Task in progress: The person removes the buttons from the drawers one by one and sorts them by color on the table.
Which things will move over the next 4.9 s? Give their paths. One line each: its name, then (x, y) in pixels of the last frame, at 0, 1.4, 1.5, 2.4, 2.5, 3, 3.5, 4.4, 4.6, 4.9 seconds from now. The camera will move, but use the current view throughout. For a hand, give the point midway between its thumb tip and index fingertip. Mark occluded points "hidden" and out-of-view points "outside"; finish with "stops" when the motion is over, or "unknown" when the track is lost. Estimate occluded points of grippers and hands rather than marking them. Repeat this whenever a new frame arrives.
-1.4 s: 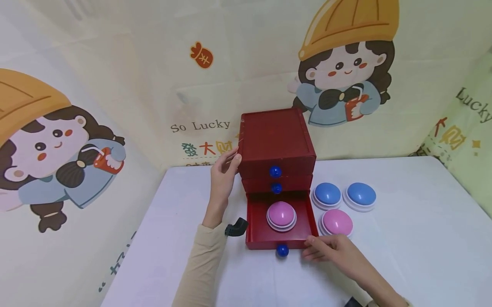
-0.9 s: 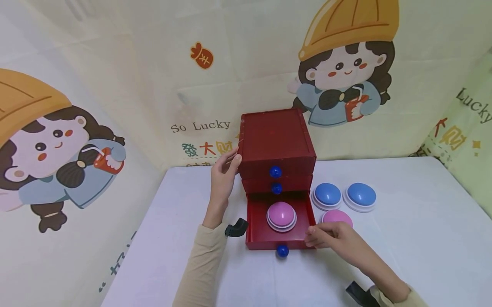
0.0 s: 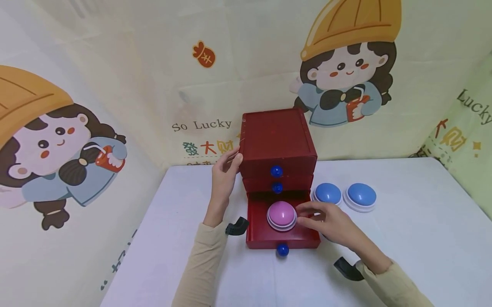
pink button with white base: (282, 216) (281, 215) (281, 216) (281, 215) (281, 216) (281, 215) (283, 213) (295, 208) (301, 207) (312, 207)
right hand: (298, 217) (283, 212) (282, 213) (281, 216) (281, 216) (280, 217) (281, 215) (297, 211) (304, 210) (315, 209)

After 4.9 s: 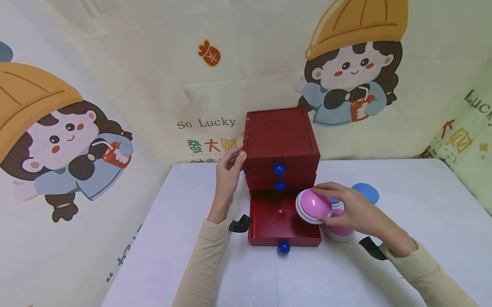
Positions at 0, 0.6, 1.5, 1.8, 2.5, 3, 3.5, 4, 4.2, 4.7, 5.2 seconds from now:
pink button with white base: (314, 206) (333, 208) (364, 211) (371, 212) (376, 221) (375, 224) stops
right hand: (317, 208) (337, 211) (370, 215) (376, 217) (382, 224) (379, 227) (379, 231) (382, 227) (381, 224) (376, 213) (356, 212)

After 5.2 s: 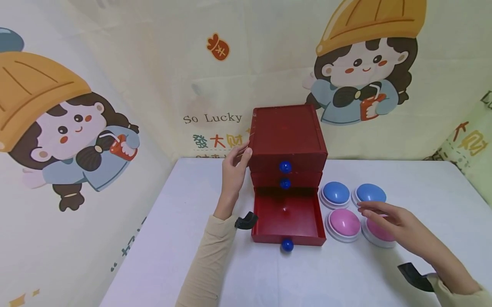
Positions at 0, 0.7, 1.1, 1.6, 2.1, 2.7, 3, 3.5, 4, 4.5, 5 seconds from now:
right hand: (363, 213) (339, 228) (328, 236) (319, 246) (308, 254) (298, 256) (293, 257) (287, 254) (286, 253) (286, 252) (288, 247)

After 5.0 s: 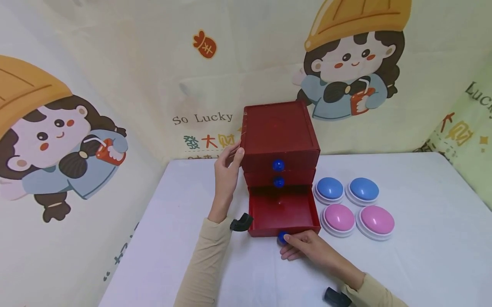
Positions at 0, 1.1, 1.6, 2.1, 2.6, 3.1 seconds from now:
red drawer with blue knob: (283, 213) (284, 210) (282, 205) (281, 201) (281, 197) (281, 195)
right hand: (284, 245) (284, 235) (282, 226) (279, 217) (278, 210) (278, 205)

